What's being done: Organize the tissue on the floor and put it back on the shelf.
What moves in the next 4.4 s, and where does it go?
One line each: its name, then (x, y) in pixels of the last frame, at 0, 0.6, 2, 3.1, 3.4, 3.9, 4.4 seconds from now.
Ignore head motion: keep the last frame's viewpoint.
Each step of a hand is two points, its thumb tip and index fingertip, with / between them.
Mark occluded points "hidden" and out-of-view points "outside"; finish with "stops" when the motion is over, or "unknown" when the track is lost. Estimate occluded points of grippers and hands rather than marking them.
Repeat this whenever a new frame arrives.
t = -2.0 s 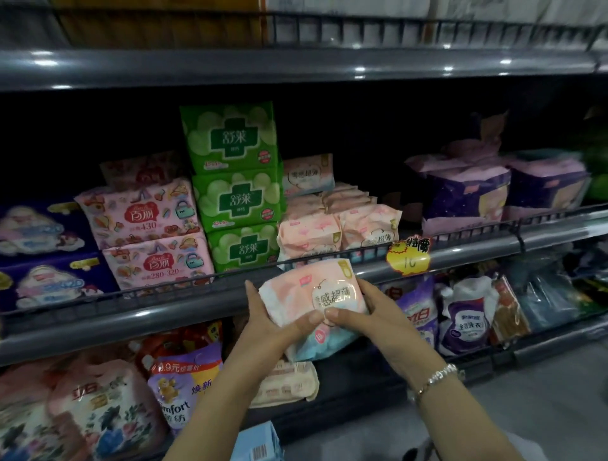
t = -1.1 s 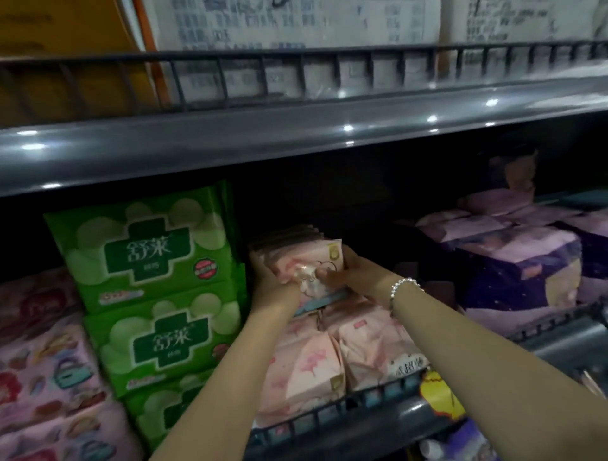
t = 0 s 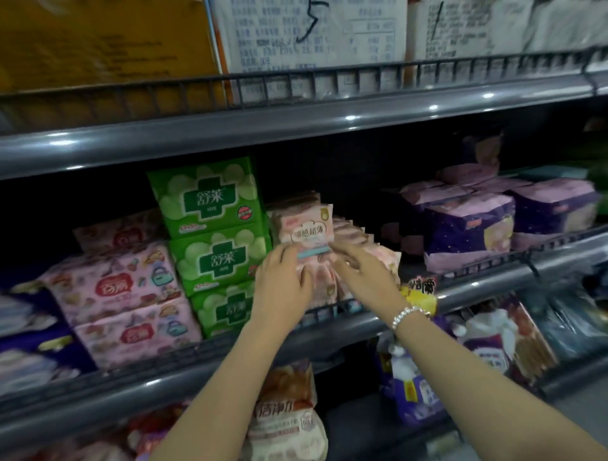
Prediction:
left hand: (305, 268)/(300, 241) outside outside outside outside outside outside
right hand: (329, 258)/(327, 244) outside outside outside outside outside outside

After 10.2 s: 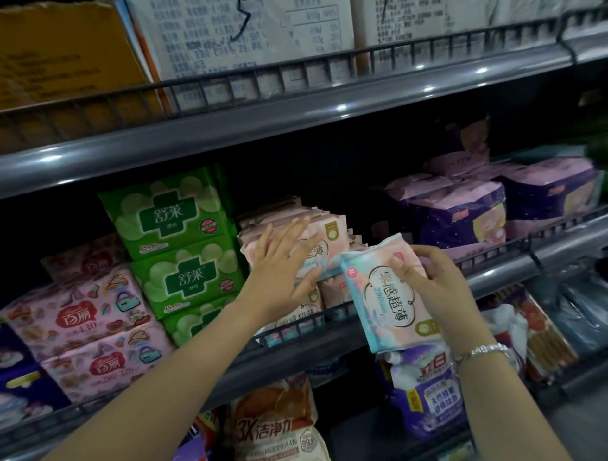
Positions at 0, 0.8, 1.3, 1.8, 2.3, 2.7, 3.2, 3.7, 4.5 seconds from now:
pink and teal 290mm tissue pack: (390, 295) (315, 218) (276, 201) (272, 198) (268, 204) stops
pink and teal 360mm tissue packs: (306, 246) (297, 260) stops
left hand: (323, 265)/(320, 229) (296, 210)/(280, 188) (268, 207)/(222, 184) (285, 227)/(258, 194) (291, 232)/(267, 198) (259, 327)/(240, 288) outside outside outside
right hand: (392, 259)/(402, 249) (337, 233)/(351, 219) (293, 197)/(302, 180) (295, 208)/(306, 191) (299, 218)/(318, 186) (287, 327)/(290, 295) outside outside outside

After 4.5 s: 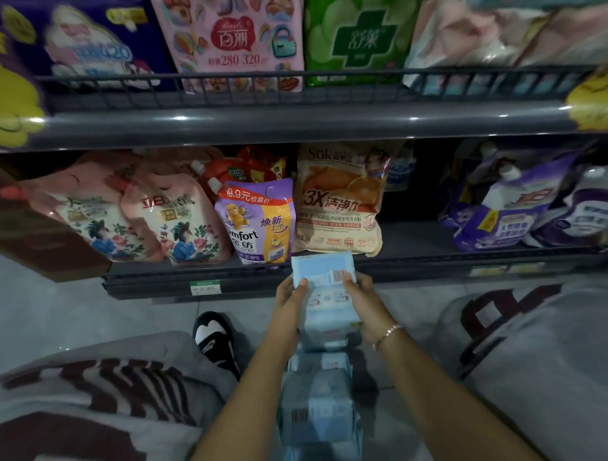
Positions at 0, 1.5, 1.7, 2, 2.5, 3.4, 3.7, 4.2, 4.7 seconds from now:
pair of light blue tissue packs: (326, 297) outside outside outside outside outside outside outside outside
left hand: (310, 282)/(302, 276) outside outside outside outside outside outside outside outside
right hand: (342, 275)/(344, 276) outside outside outside outside (599, 21)/outside (590, 12)/outside outside outside

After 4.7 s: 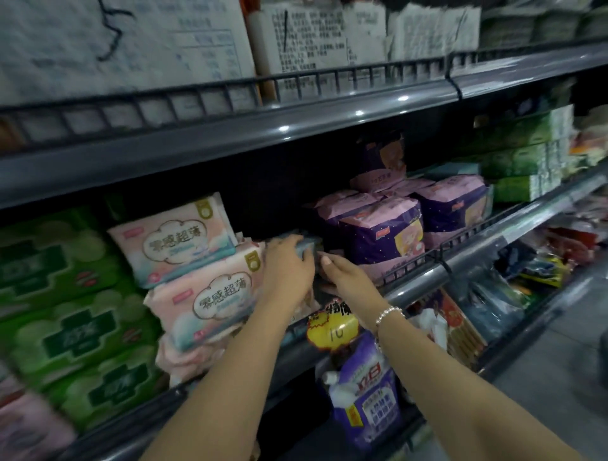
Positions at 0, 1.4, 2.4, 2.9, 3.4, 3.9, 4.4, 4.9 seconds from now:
left hand: (305, 245)/(298, 231) outside outside outside outside outside outside outside
right hand: (318, 257)/(310, 257) outside outside outside outside outside outside outside

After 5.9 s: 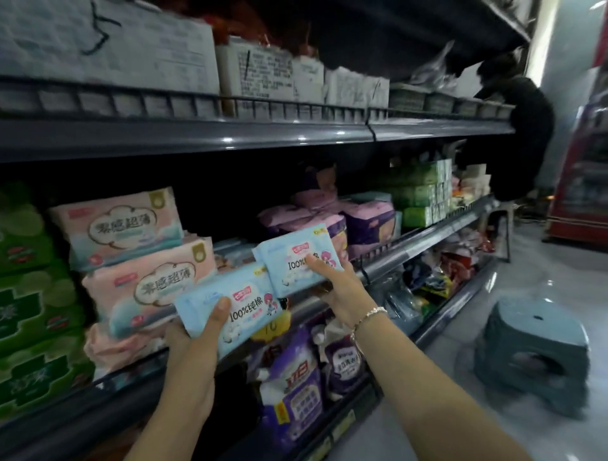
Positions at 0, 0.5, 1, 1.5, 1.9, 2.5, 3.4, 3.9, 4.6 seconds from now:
light blue cotton tissue pack: (299, 259) (270, 263) (260, 267) (253, 262) (254, 254) (254, 254) (254, 254) (254, 254) hidden
light blue cotton tissue pack: (231, 308) (228, 297) (221, 314) (220, 315) (255, 284) (281, 252) (273, 271) (279, 269) (279, 269)
left hand: (229, 299)/(209, 295) (232, 292)/(196, 292) (221, 310)/(185, 305) (221, 311)/(186, 307) (257, 276)/(230, 275) (286, 260)/(265, 237) (275, 275)/(265, 251) (273, 272)/(266, 252) outside
right hand: (305, 260)/(315, 254) (276, 268)/(287, 260) (255, 282)/(275, 242) (252, 271)/(261, 253) (279, 247)/(273, 262) (294, 235)/(297, 229) (279, 264)/(282, 257) (289, 271)/(288, 262) outside

